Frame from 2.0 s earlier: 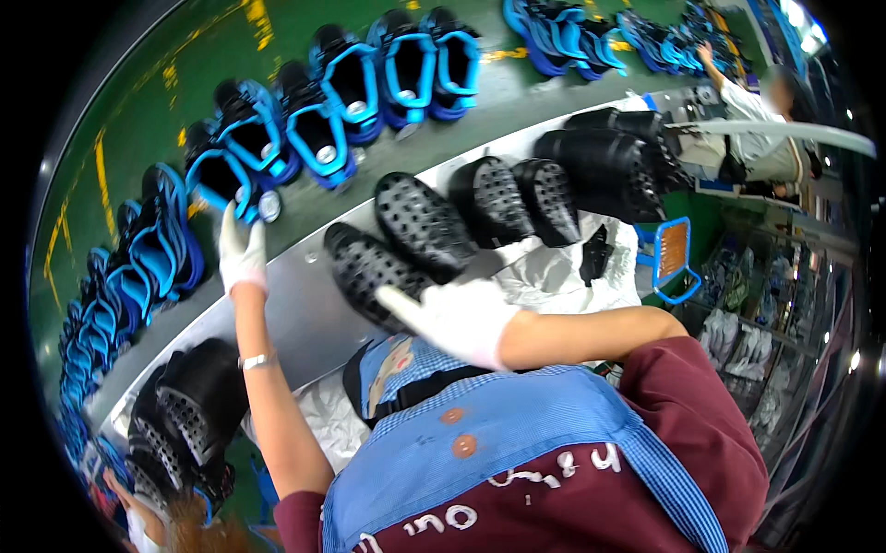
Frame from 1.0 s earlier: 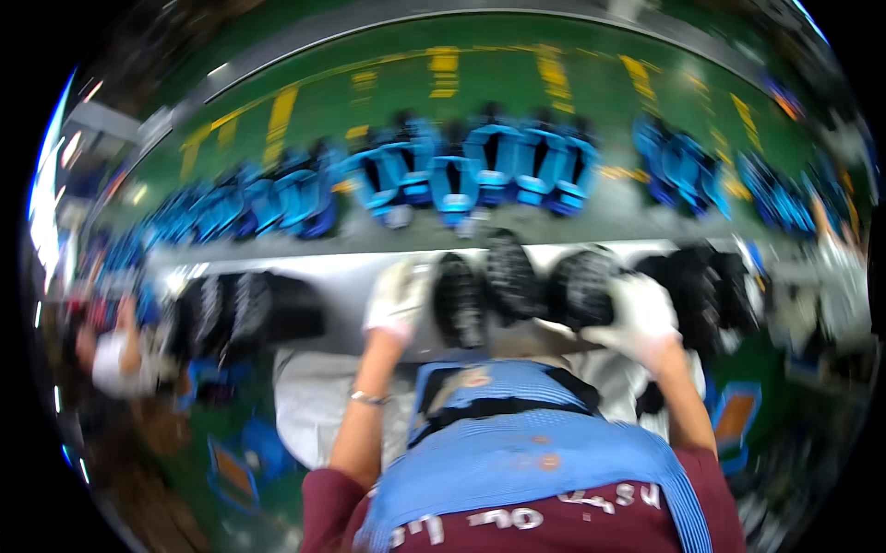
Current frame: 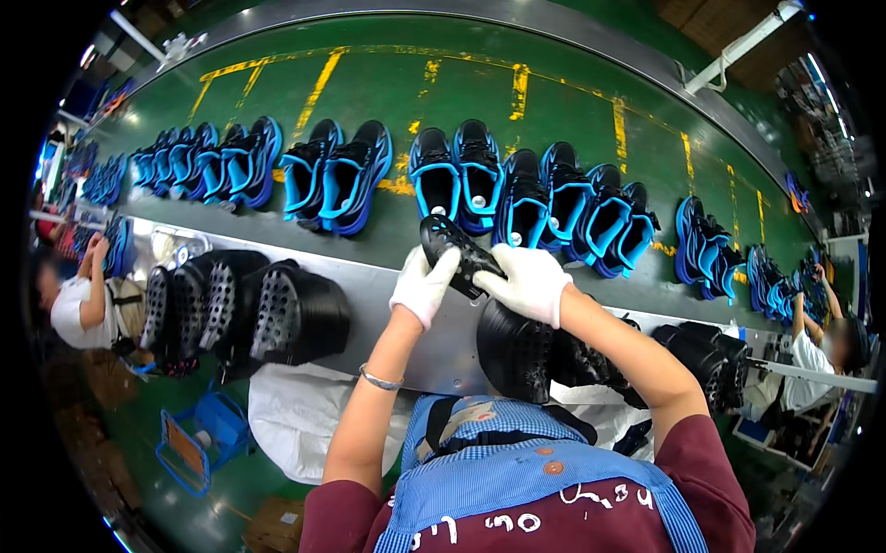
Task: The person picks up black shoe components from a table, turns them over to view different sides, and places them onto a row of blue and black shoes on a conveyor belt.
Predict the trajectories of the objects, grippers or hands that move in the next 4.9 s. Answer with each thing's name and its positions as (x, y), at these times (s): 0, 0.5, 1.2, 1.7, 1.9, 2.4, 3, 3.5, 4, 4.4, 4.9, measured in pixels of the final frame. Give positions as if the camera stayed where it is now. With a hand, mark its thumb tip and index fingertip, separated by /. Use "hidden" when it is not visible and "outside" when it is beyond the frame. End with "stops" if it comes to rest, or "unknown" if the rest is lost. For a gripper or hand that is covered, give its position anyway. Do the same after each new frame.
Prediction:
black perforated shoe insert: (460, 254) (438, 192) hidden hidden hidden hidden hidden hidden hidden hidden hidden
black perforated shoe insert: hidden hidden hidden hidden hidden (634, 354) (634, 354) (634, 354) (634, 354) (673, 359) (512, 302)
black and blue sneaker: (433, 174) (431, 170) (423, 171) (430, 177) (411, 179) stops
black and blue sneaker: (478, 173) (478, 173) (478, 173) (478, 173) (471, 172) (480, 204) stops
black and blue sneaker: (522, 200) (522, 200) (522, 200) (522, 200) (516, 205) (583, 208) (571, 211) stops
left hand: (454, 255)/(444, 245) (453, 236)/(448, 224) (447, 239)/(439, 235) (444, 237)/(431, 218) (478, 224)/(475, 199) (504, 260)/(494, 249) (486, 259)/(488, 228) (485, 312)/(483, 290) (495, 317)/(496, 297) (564, 322)/(552, 284) (531, 314)/(533, 298)
right hand: (479, 280)/(503, 271) (456, 195)/(462, 193) (429, 199)/(428, 194) (494, 248)/(511, 239) (526, 265)/(519, 248) (601, 251)/(604, 238) (652, 410)/(671, 391) (653, 404)/(673, 381) (654, 405)/(672, 379) (670, 406)/(692, 370) (563, 348)/(564, 310)

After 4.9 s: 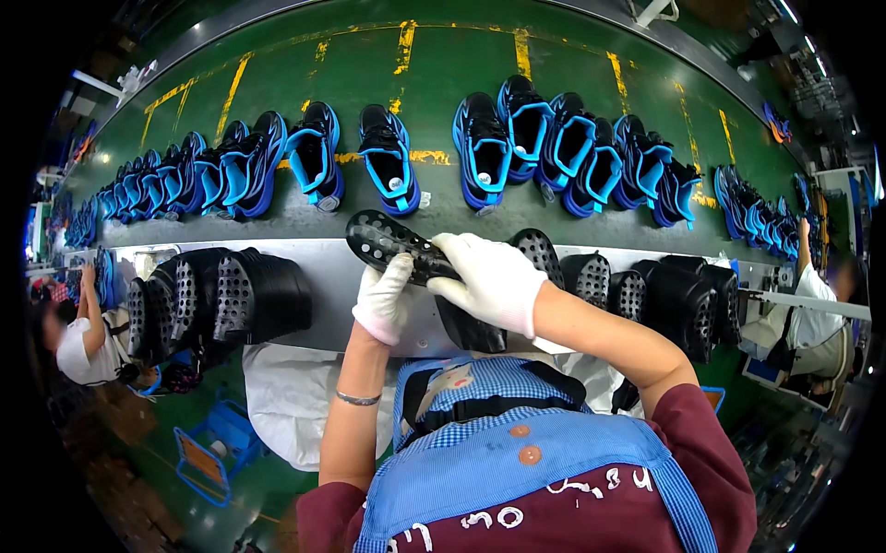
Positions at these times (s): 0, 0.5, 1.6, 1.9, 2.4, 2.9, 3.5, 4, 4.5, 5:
black perforated shoe insert: (397, 247) (413, 189) hidden hidden hidden hidden hidden hidden hidden hidden
black perforated shoe insert: (591, 281) (591, 281) (591, 281) (591, 281) (602, 285) (606, 278) (426, 223) (409, 226) (476, 195) hidden
black and blue sneaker: (388, 159) (387, 146) (381, 141) (359, 158) (343, 167) stops
black and blue sneaker: (480, 149) (480, 149) (480, 149) (480, 149) (480, 149) (480, 149) (480, 149) (480, 149) (480, 149) (449, 147)
left hand: (405, 256)/(412, 240) (411, 220)/(402, 191) (415, 195)/(397, 185) (360, 216)/(357, 190) (411, 278)/(411, 261) (498, 277)/(476, 250) (431, 242)/(399, 220) (403, 218)/(385, 211) (453, 225)/(451, 198) (482, 201)/(473, 199)
right hand: (433, 286)/(436, 245) (418, 185)/(453, 195) (391, 164)/(396, 155) (610, 232)/(609, 224) (609, 325)/(625, 294) (626, 317)/(632, 278) (479, 269)/(464, 239) (428, 269)/(427, 261) (492, 199)/(509, 206) (475, 180)/(477, 171)

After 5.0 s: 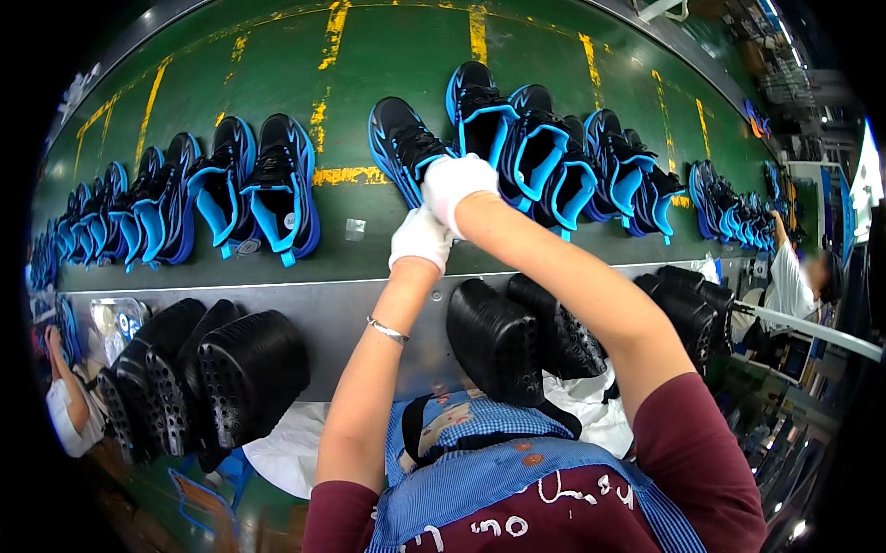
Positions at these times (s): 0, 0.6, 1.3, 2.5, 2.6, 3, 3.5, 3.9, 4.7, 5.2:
black perforated shoe insert: (603, 326) (603, 326) (603, 326) (603, 326) (603, 326) (603, 326) (603, 326) (603, 326) (656, 333) (579, 322)
black and blue sneaker: (408, 152) (400, 153) hidden hidden hidden (339, 147) hidden hidden hidden hidden
left hand: (450, 220)/(439, 215) (434, 240)/(426, 231) (480, 207)/(479, 182) (538, 227)/(529, 206) (524, 217)/(513, 196) (349, 170)/(324, 154) (407, 196)/(389, 179) (558, 236)/(546, 215) (687, 353)/(681, 346) (594, 324)/(593, 294)
right hand: (443, 197)/(444, 184) (421, 185)/(417, 178) (443, 228)/(456, 218) (589, 327)/(605, 319) (596, 330)/(608, 320) (611, 369)/(630, 351) (604, 357)/(625, 336) (595, 352)/(618, 339) (638, 406)/(681, 363) (621, 374)/(621, 349)

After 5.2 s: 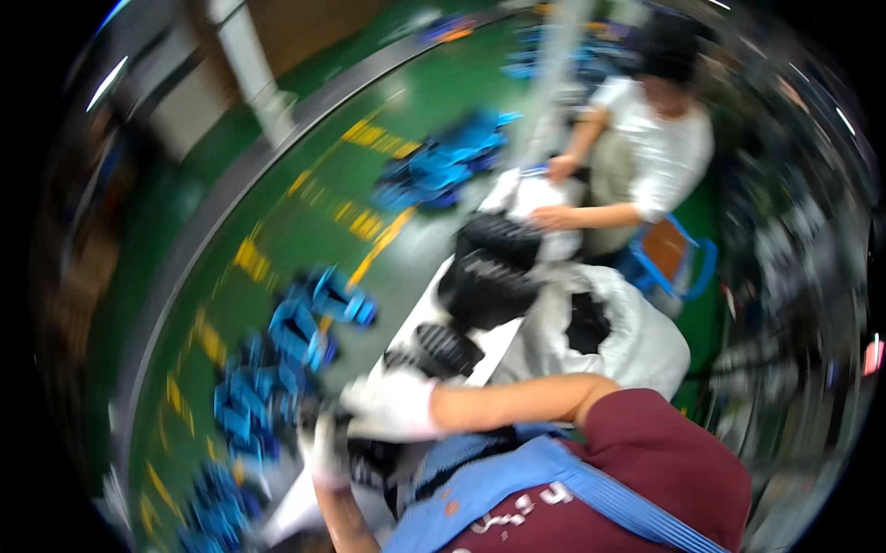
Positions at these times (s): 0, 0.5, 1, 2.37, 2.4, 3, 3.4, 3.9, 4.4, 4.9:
black perforated shoe insert: (332, 418) (293, 441) (251, 412) hidden hidden hidden hidden hidden hidden hidden
black and blue sneaker: hidden (245, 442) (245, 442) (245, 442) (245, 442) (245, 442) (245, 442) (235, 440) (271, 406) (282, 404)
black and blue sneaker: hidden (221, 421) (221, 406) (239, 412) (238, 419) (227, 424) (256, 419) (264, 415) (297, 368) (298, 366)
black and blue sneaker: hidden (254, 377) (254, 377) (254, 377) (254, 377) (288, 360) (305, 322) (284, 329) (283, 339) (283, 339)
black and blue sneaker: hidden (278, 368) (278, 368) (278, 368) (278, 368) (288, 341) (311, 305) (307, 325) stops
left hand: (328, 415)/(322, 398) (296, 441)/(301, 430) (264, 432)/(244, 419) (288, 430)/(286, 428) (286, 432)/(283, 429) (232, 429)/(246, 434) (294, 429)/(289, 429) (259, 437)/(251, 443) (282, 417)/(263, 409) (249, 396)/(255, 398)
right hand: (356, 429)/(365, 407) (313, 453)/(321, 431) (263, 420)/(281, 407) (250, 428)/(261, 424) (250, 429)/(262, 425) (320, 382)/(315, 369) (335, 348)/(330, 334) (302, 368)/(298, 357) (307, 376)/(305, 372) (306, 370)/(305, 367)

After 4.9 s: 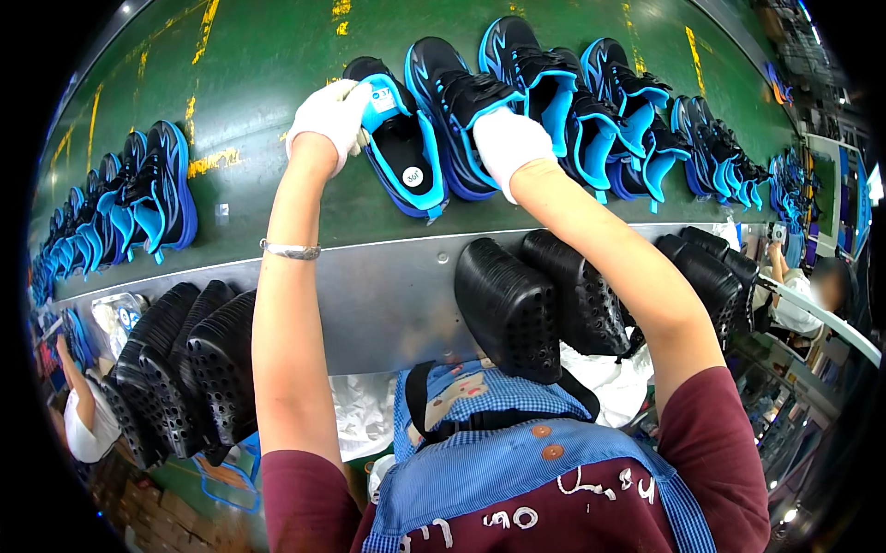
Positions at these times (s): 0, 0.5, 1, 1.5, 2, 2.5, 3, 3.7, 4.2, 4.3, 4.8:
black perforated shoe insert: hidden hidden (646, 202) (676, 298) (676, 298) (676, 298) (676, 298) hidden hidden hidden hidden
black perforated shoe insert: (595, 311) (595, 311) (595, 311) (595, 311) (595, 311) (606, 296) (639, 340) (487, 214) (446, 134) (470, 148) hidden
black and blue sneaker: (397, 138) (386, 126) (362, 117) (353, 118) (353, 135) stops
black and blue sneaker: (454, 113) (449, 111) (424, 121) (413, 111) (413, 111) (413, 111) (413, 111) (413, 111) (415, 105) stops
left hand: (370, 88)/(367, 95) (475, 211)/(467, 156) (436, 191)/(434, 159) (433, 196)/(434, 155) (440, 258)/(431, 226) (471, 273)/(465, 248) (567, 326)/(545, 251) (494, 223)/(492, 207) (465, 186)/(456, 166) (469, 194)/(463, 172) (467, 183)/(456, 177)
right hand: (497, 146)/(493, 138) (476, 131)/(473, 124) (657, 223)/(649, 217) (657, 341)/(669, 308) (622, 360)/(638, 322) (607, 338)/(619, 303) (634, 386)/(662, 337) (538, 253)/(552, 235) (469, 147)/(493, 144) (497, 167)/(526, 165) (435, 142)/(443, 140)

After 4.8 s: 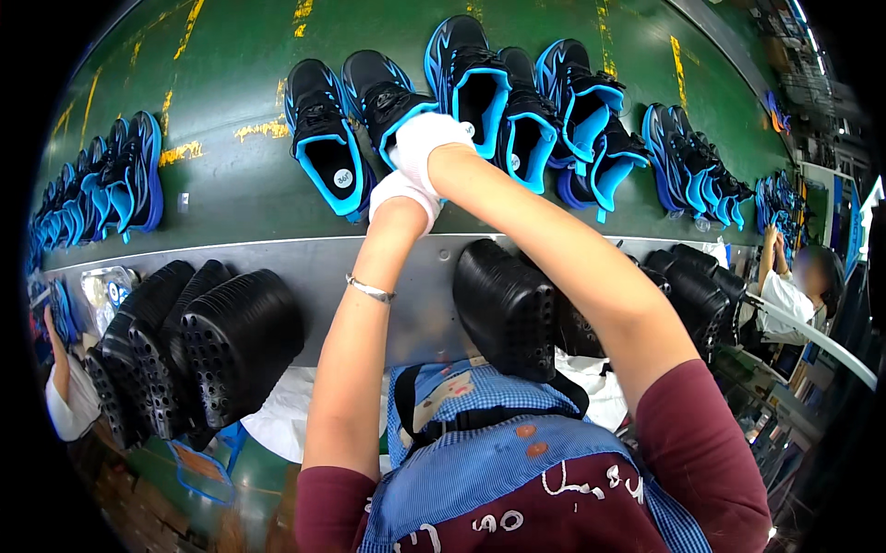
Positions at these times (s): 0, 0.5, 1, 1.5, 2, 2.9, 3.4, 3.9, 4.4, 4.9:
black perforated shoe insert: hidden hidden hidden hidden hidden (487, 211) (518, 211) (677, 245) (714, 283) (710, 299)
black and blue sneaker: (327, 138) (327, 138) (327, 138) (313, 131) (321, 121) (324, 131) (318, 132) (386, 120) (368, 118) (355, 122)
left hand: (433, 189)/(424, 183) (434, 198)/(420, 193) (436, 193)/(421, 182) (330, 171)/(304, 161) (337, 167)/(314, 152) (322, 159)/(304, 147) (316, 166)/(303, 152) (391, 162)/(372, 138) (380, 152)/(362, 136) (359, 144)/(348, 137)
right hand: (401, 147)/(411, 146) (399, 140)/(399, 138) (411, 137)/(411, 135) (336, 170)/(347, 166) (322, 135)/(319, 119) (538, 244)/(558, 289) (566, 247)/(561, 291) (676, 294)/(649, 331) (702, 329)/(682, 372) (706, 352)/(704, 320)

